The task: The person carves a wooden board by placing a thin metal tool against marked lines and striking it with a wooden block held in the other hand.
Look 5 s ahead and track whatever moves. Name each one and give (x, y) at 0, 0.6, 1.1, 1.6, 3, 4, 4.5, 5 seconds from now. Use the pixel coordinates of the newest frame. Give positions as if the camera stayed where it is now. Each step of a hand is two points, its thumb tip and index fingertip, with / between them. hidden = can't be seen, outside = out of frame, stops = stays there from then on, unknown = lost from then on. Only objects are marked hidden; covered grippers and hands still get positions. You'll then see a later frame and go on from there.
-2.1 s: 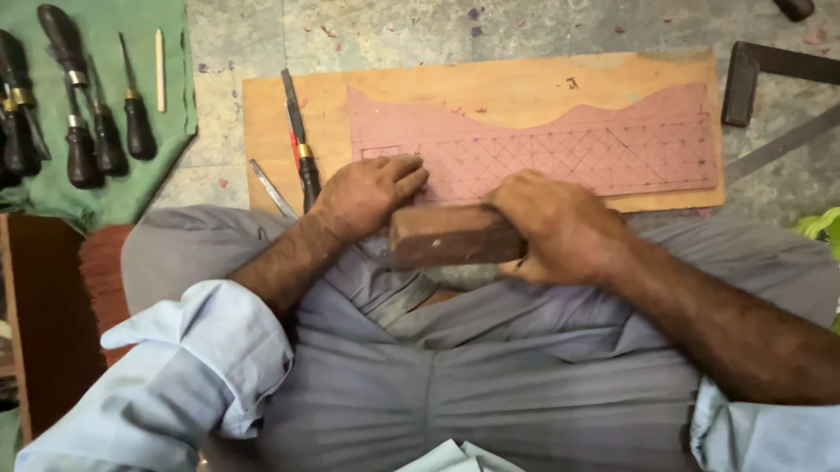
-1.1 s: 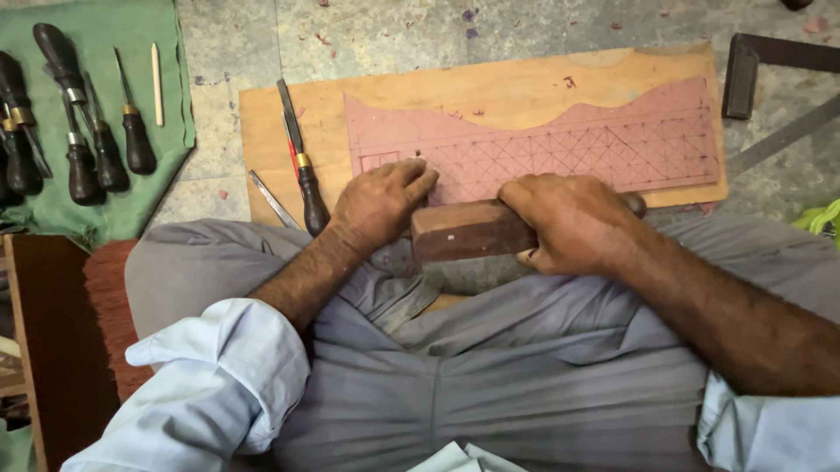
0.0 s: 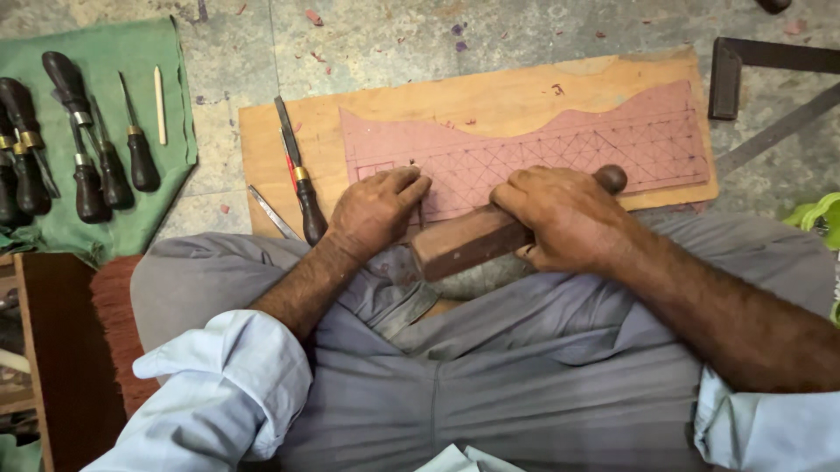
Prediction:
dark wooden block mallet: (501, 231) (536, 96) (424, 53) (299, 98) (288, 110) (271, 86) (293, 101) (277, 77)
thin metal chisel: hidden (329, 154) (347, 141) (351, 144) (358, 143) stops
left hand: (408, 204)/(424, 179) (345, 144)/(340, 138) (365, 136)/(360, 132) (363, 137)/(363, 133) (366, 137)/(369, 132) (367, 137)/(371, 132) (371, 135)/(375, 128) (374, 136)/(374, 129)
right hand: (518, 246)/(505, 206) (524, 144)/(549, 89) (435, 95)/(414, 16) (296, 77)/(284, 60) (301, 93)/(258, 73) (320, 104)/(274, 52) (313, 91)/(281, 67) (284, 53)/(259, 36)

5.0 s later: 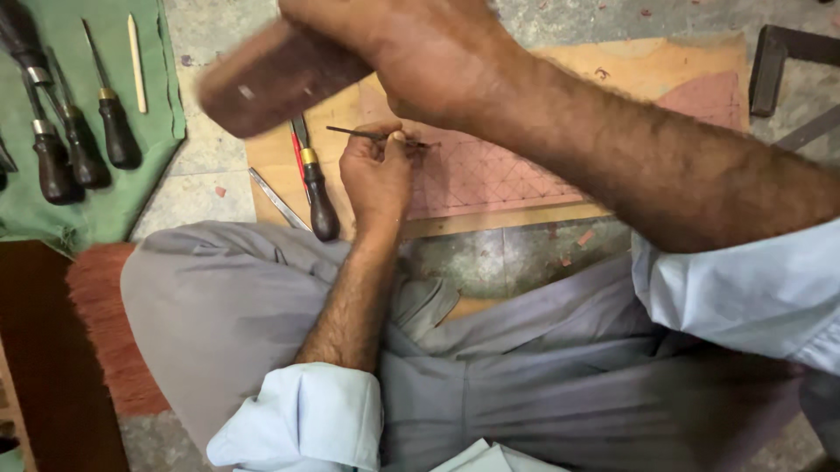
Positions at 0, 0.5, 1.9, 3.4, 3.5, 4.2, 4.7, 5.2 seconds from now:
dark wooden block mallet: (315, 63) (316, 78) (347, 83) (546, 82) (546, 80) (537, 93) (539, 98) (532, 95)
thin metal chisel: (375, 136) (377, 138) (394, 141) (398, 129) (399, 128) (385, 125) (236, 57) hidden
left hand: (398, 134)/(399, 127) (400, 134)/(400, 131) (409, 138)/(408, 137) (417, 142)/(391, 139) (429, 151)/(396, 137) (396, 138)/(381, 138) (249, 79)/(263, 72) (419, 162)/(432, 180)
right hand: (326, 35)/(299, 11) (347, 74)/(306, 36) (361, 64)/(365, 49) (554, 131)/(557, 55) (555, 131)/(558, 57) (547, 138)/(548, 70) (551, 142)/(549, 79) (548, 138)/(556, 84)

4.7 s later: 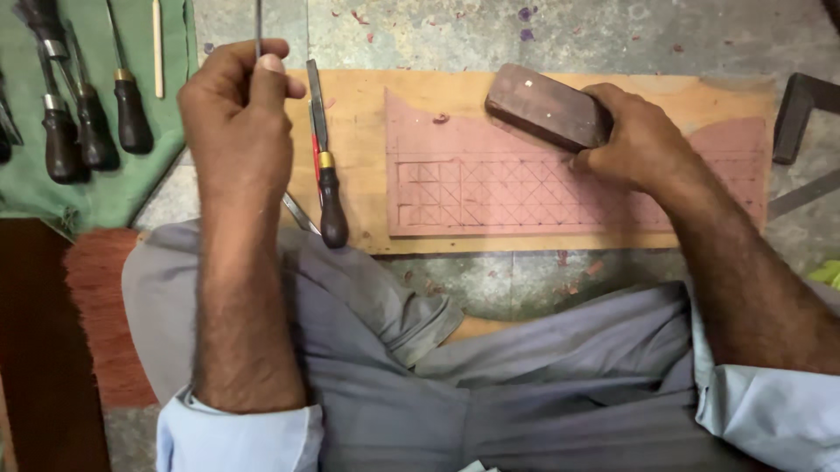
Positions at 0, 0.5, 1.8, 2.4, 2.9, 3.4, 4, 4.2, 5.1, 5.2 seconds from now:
dark wooden block mallet: (571, 118) (563, 113) (641, 102) (622, 160) (589, 75) (556, 62) (559, 65) (563, 64) (626, 130) (646, 148)
thin metal chisel: (259, 37) hidden (363, 61) (472, 126) (453, 119) (446, 118) (454, 120) (453, 126) (447, 101) (475, 128)
left hand: (271, 63)/(286, 56) (440, 171)/(450, 191) (358, 87)/(372, 72) (457, 141)/(478, 129) (454, 150)/(453, 136) (453, 147)/(456, 135) (446, 146)/(456, 141) (448, 152)/(450, 147) (444, 111)/(458, 70) (473, 142)/(488, 93)
right hand: (577, 166)/(583, 98) (574, 161)/(589, 105) (611, 135)/(643, 100) (569, 195)/(631, 153) (552, 104)/(581, 51) (536, 86)/(563, 61) (548, 100)/(570, 67) (536, 91)/(568, 62) (584, 144)/(621, 100) (593, 174)/(659, 101)

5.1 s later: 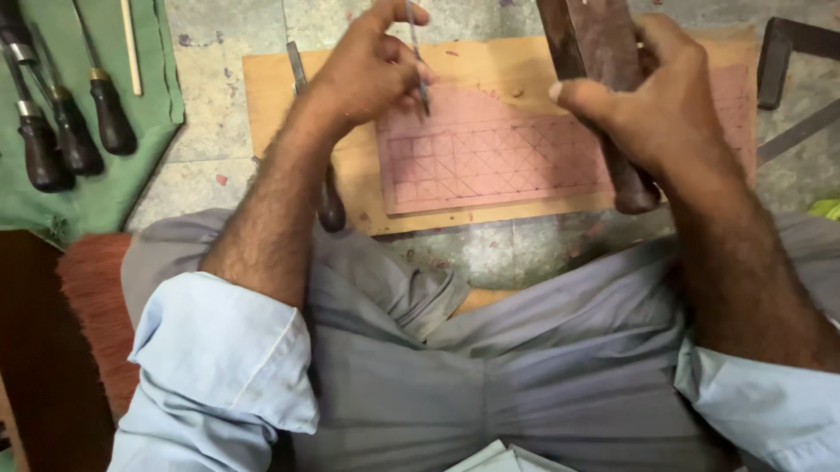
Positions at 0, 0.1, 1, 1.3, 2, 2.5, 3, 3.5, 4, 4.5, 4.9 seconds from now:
dark wooden block mallet: (604, 72) (625, 86) (609, 137) (614, 137) (597, 167) (615, 146) (625, 141) (601, 150) (579, 164) (576, 164) (582, 161)
thin metal chisel: (417, 58) (449, 87) (508, 133) (512, 142) (506, 151) (500, 146) (494, 145) (492, 148) (494, 151) (491, 149) (487, 148)
left hand: (415, 69)/(426, 23) (448, 101)/(461, 47) (472, 142)/(509, 149) (480, 146)/(504, 156) (467, 156)/(495, 165) (468, 159)/(489, 164) (465, 164)/(483, 164) (463, 163)/(483, 168) (458, 162)/(477, 169) (446, 155)/(478, 168) (446, 152)/(476, 164)
right hand: (560, 90)/(598, 40) (571, 120)/(635, 34) (559, 164)/(610, 110) (570, 167)/(631, 106) (553, 201)/(612, 128) (561, 178)/(651, 115) (567, 171)/(624, 122) (552, 178)/(618, 122) (540, 199)/(598, 127) (540, 198)/(594, 131) (547, 185)/(594, 132)

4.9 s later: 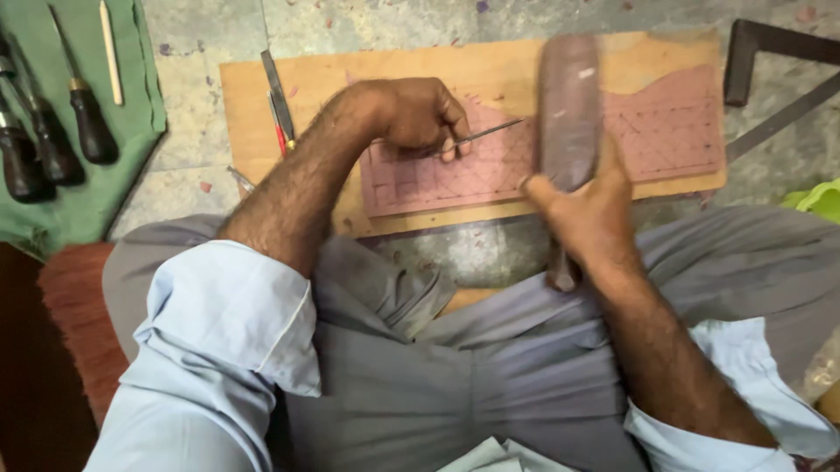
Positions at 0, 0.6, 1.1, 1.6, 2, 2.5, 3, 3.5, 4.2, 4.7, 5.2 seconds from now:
dark wooden block mallet: (568, 147) (603, 120) (580, 134) (578, 130) (553, 148) (556, 149) (550, 152) (544, 156) (543, 151) (544, 150) (548, 146)
thin metal chisel: (474, 136) (480, 131) (480, 138) (478, 133) (474, 137) (431, 132) (426, 118) (424, 111) (418, 109) (412, 108) (393, 89)
left hand: (433, 140)/(463, 152) (442, 137)/(465, 147) (445, 147)/(467, 154) (438, 140)/(464, 149) (442, 144)/(462, 156) (411, 143)/(410, 154) (417, 143)/(408, 119) (418, 156)/(405, 114) (387, 79)/(371, 60) (389, 132)/(388, 101) unknown
right hand: (534, 172)/(580, 118) (553, 151)/(597, 118) (539, 160)/(585, 103) (537, 162)/(569, 132) (521, 178)/(559, 121) (527, 177)/(550, 142) (523, 180)/(543, 146) (517, 181)/(535, 149) (516, 179)/(535, 147) (516, 177)/(536, 142) (521, 174)/(540, 137)

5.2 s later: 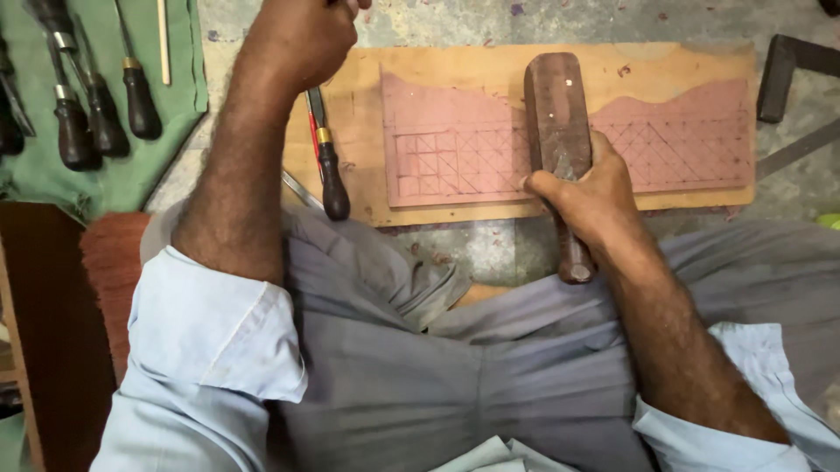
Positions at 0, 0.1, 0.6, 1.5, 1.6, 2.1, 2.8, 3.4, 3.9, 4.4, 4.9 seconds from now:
dark wooden block mallet: (562, 153) (562, 154) (562, 154) (552, 159) (552, 159) (563, 147) (586, 142) (636, 144) (636, 142) (595, 171) (568, 185)
thin metal chisel: (415, 92) (410, 87) (383, 54) (314, 44) (316, 45) (465, 99) (504, 141) (504, 144) (507, 149) (500, 152) (491, 159)
right hand: (534, 179)/(555, 144) (533, 179)/(557, 145) (533, 182)/(556, 143) (529, 187)/(552, 151) (528, 187)/(552, 150) (534, 178)/(562, 138) (551, 174)/(590, 122) (579, 161)/(636, 121) (573, 174)/(639, 123) (555, 196)/(608, 141) (535, 212)/(596, 143)

